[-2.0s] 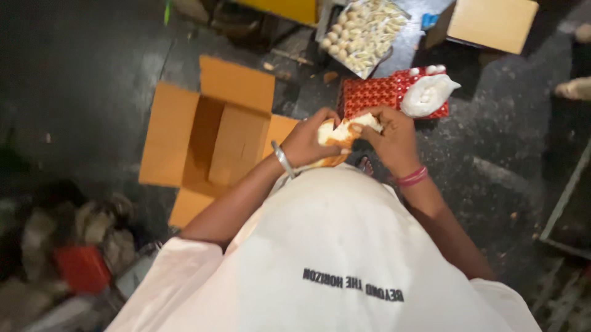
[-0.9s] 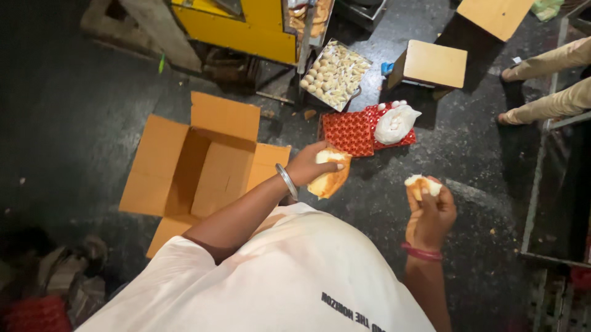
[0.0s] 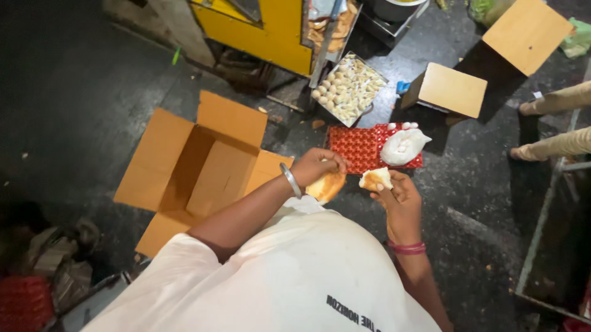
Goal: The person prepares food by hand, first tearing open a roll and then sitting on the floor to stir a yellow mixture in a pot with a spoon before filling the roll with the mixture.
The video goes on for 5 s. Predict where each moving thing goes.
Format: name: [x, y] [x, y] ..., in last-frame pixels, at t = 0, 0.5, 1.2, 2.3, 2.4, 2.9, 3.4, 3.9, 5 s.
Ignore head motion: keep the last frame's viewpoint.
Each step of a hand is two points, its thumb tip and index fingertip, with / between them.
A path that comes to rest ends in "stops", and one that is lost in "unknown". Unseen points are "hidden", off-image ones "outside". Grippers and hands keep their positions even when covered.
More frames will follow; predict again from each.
bread roll: [326, 185] [317, 180] [321, 174] [349, 170] [368, 179] [420, 149] [434, 77] [378, 80] [275, 85]
small piece of bread: [376, 180] [373, 162] [330, 149] [352, 141] [376, 148] [432, 114] [433, 37] [358, 47] [256, 55]
left hand: [337, 167]/[340, 173] [329, 159]/[335, 160] [337, 159]/[341, 149] [363, 150]/[363, 140] [385, 162]/[385, 153] [444, 128]/[442, 108] [450, 47]/[442, 38] [376, 46]/[368, 40] [267, 59]/[269, 56]
right hand: [380, 186]/[385, 173] [381, 168]/[381, 152] [367, 160]/[360, 153] [441, 177]/[433, 171] [463, 188]/[455, 180] outside [571, 61]/[561, 55] [521, 22]/[509, 26] [460, 57]/[453, 52]

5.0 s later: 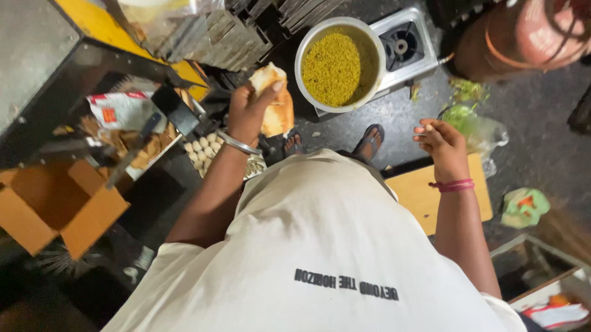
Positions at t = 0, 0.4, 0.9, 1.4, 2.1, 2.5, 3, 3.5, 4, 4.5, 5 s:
bread roll: [276, 111] [340, 97] [390, 123] [461, 99] [587, 99] [589, 103] [580, 99] [562, 93] [501, 67] [390, 62] [339, 45]
small piece of bread: [267, 79] [344, 63] [399, 96] [478, 76] outside outside outside [580, 73] [510, 39] [388, 36] [329, 18]
left hand: [277, 87]/[277, 83] [354, 75]/[350, 67] [409, 106]/[404, 96] [484, 88]/[482, 77] outside outside outside [587, 83]/[579, 78] [520, 47]/[512, 46] [397, 40]/[393, 39] [339, 24]/[333, 27]
right hand: [426, 130]/[421, 124] [432, 173]/[427, 168] [459, 184]/[451, 180] [503, 156]/[497, 153] [553, 192]/[549, 187] [556, 187]/[552, 183] [571, 169]/[566, 165] [563, 159]/[558, 156] [541, 118]/[531, 119] [554, 69]/[550, 69] [471, 36]/[466, 37]

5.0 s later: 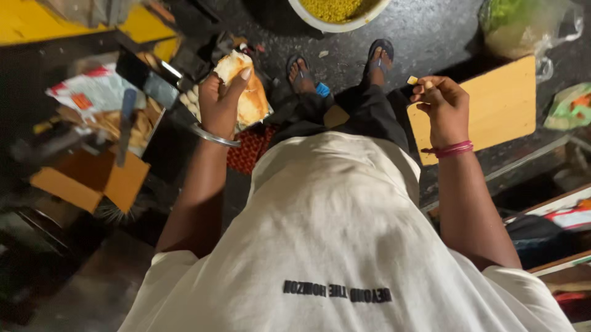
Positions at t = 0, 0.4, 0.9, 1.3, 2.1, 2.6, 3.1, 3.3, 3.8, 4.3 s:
bread roll: [249, 100] [205, 125] [207, 219] [221, 216] [226, 155] [292, 120] [307, 102] [304, 91] [306, 107] [292, 109]
small piece of bread: [233, 66] [176, 105] [175, 222] [195, 223] [201, 146] [299, 86] [496, 32] [518, 37] outside [566, 266]
left hand: [245, 76]/[243, 74] [190, 105]/[188, 98] [185, 217]/[181, 213] [200, 217]/[199, 213] [209, 143]/[211, 138] [310, 97]/[302, 86] [320, 76]/[315, 69] [318, 63]/[315, 55] [315, 80]/[315, 73] [297, 83]/[297, 77]
right hand: [427, 84]/[421, 83] [397, 9]/[393, 11] [231, 107]/[226, 109] [232, 70]/[230, 73] [288, 47]/[283, 50] [310, 94]/[295, 64] [493, 42]/[505, 24] [529, 34]/[532, 28] [523, 18]/outside [574, 250]/[550, 144]

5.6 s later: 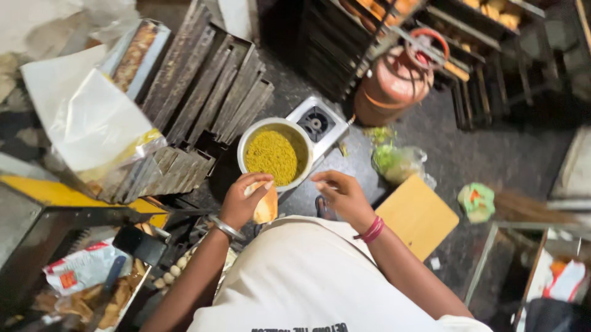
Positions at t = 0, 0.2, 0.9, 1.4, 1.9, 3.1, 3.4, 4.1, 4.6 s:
bread roll: [265, 202] [272, 193] [299, 141] [349, 129] [408, 117] [416, 119] [403, 131] [391, 137] [359, 174]
long metal serving spoon: hidden hidden hidden hidden hidden outside outside [453, 117] [341, 111]
left hand: [268, 187]/[270, 180] [274, 183]/[273, 171] [301, 140]/[281, 123] [352, 126]/[341, 118] [411, 113]/[402, 104] [420, 118]/[410, 110] [406, 130]/[399, 123] [387, 134]/[381, 130] [359, 173]/[348, 169]
right hand: [317, 186]/[313, 182] [350, 206]/[349, 203] [377, 151]/[371, 149] [416, 127]/[411, 124] [490, 143]/[487, 140] outside outside [495, 148]/[477, 137] [361, 139]/[350, 130]

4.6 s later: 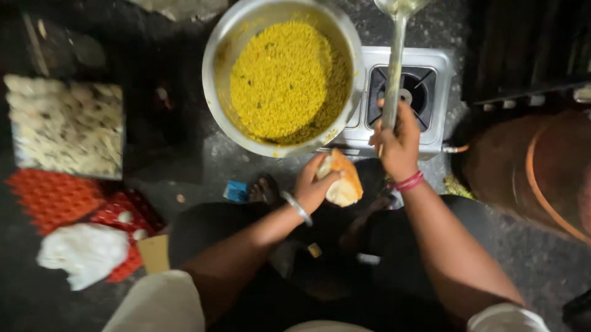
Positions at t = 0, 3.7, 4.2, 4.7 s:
long metal serving spoon: [396, 57] [291, 109] [292, 132] [319, 53]
right hand: [386, 133]/[382, 103] [320, 115]/[313, 105] [334, 125]/[328, 127] [349, 68]/[351, 59]

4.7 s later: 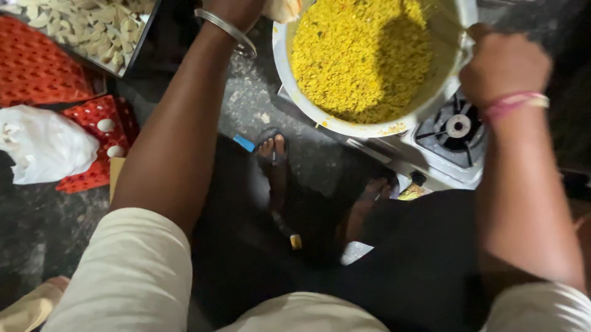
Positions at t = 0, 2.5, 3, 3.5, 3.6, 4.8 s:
bread roll: hidden hidden outside [263, 12] [270, 20] [283, 19]
long metal serving spoon: [454, 24] [434, 43] [440, 22] outside outside [423, 64]
right hand: [481, 58]/[485, 50] [469, 72]/[486, 79] [491, 53]/[500, 60] outside [442, 3]/[451, 6] [435, 75]/[439, 86]

